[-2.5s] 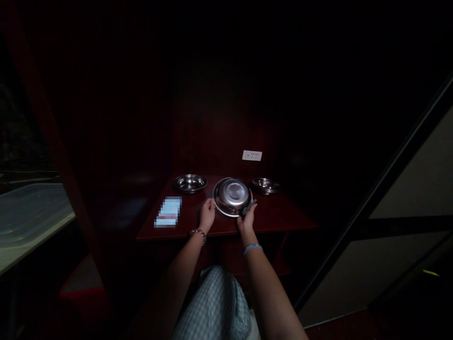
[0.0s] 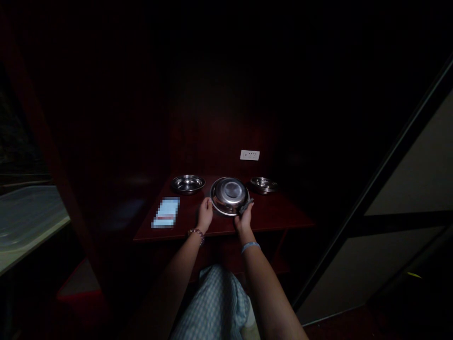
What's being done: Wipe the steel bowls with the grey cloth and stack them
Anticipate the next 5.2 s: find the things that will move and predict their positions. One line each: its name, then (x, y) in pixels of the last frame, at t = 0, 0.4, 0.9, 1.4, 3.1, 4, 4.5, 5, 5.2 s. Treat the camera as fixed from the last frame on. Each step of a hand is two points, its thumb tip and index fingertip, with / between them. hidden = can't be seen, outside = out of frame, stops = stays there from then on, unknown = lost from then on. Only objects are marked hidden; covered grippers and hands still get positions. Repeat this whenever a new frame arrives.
large steel bowl: (230, 195) (230, 197) (230, 198) (229, 197) (230, 197) (229, 199) (223, 195) (219, 202) (220, 208)
grey cloth: (244, 209) (245, 208) (244, 208) (244, 208) (245, 208) (245, 208) (239, 206) (243, 203) (237, 194)
left hand: (211, 198)/(214, 203) (211, 199)/(214, 204) (210, 202)/(213, 206) (210, 202)/(215, 206) (213, 198)/(217, 201) (208, 195)/(213, 196) (205, 195)/(208, 191) (199, 195)/(206, 198) (201, 194)/(206, 202)
right hand: (251, 201)/(242, 194) (251, 202)/(243, 195) (252, 201)/(243, 195) (251, 202)/(243, 195) (252, 202)/(243, 195) (252, 202)/(241, 196) (246, 198)/(237, 193) (250, 201)/(242, 197) (242, 196)/(237, 192)

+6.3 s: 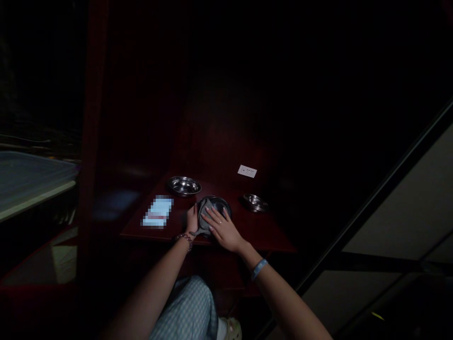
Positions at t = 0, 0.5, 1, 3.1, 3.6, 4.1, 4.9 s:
large steel bowl: (214, 215) (212, 217) hidden (213, 219) (216, 218) (217, 215) (229, 199)
grey cloth: (207, 216) (219, 211) (205, 207) (227, 209) (208, 221) (210, 219) (240, 213)
right hand: (212, 225)/(205, 211) (220, 225)/(214, 211) (203, 209)/(200, 200) (230, 210)/(227, 202) (204, 240)/(204, 219) (215, 225)/(211, 208) (240, 209)/(246, 202)

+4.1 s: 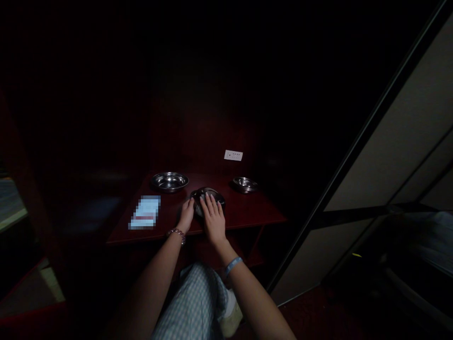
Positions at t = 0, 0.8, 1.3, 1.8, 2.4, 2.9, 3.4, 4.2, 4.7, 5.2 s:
large steel bowl: (207, 203) (217, 186) (206, 198) (208, 201) stops
grey cloth: (201, 208) (230, 196) (219, 209) (233, 208) (236, 209) (230, 207) (225, 201) (236, 206) stops
left hand: (196, 195)/(197, 200) (197, 194)/(191, 193) (189, 193)/(195, 191) unknown
right hand: (207, 213)/(200, 197) (230, 192)/(235, 185) (220, 200)/(221, 197) (236, 202)/(230, 199) (243, 205)/(232, 200) (235, 198)/(227, 195) (214, 204)/(231, 197) (243, 207)/(237, 201) (232, 202)/(231, 201) (239, 204)/(234, 201)

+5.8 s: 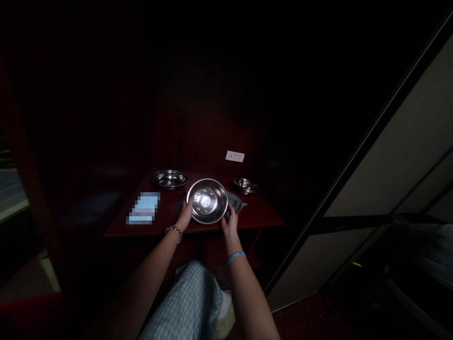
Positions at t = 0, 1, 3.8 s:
grey cloth: (235, 202) (200, 214) (202, 207)
right hand: (230, 205)/(230, 203) (212, 226)/(200, 215) (194, 220)/(194, 211)

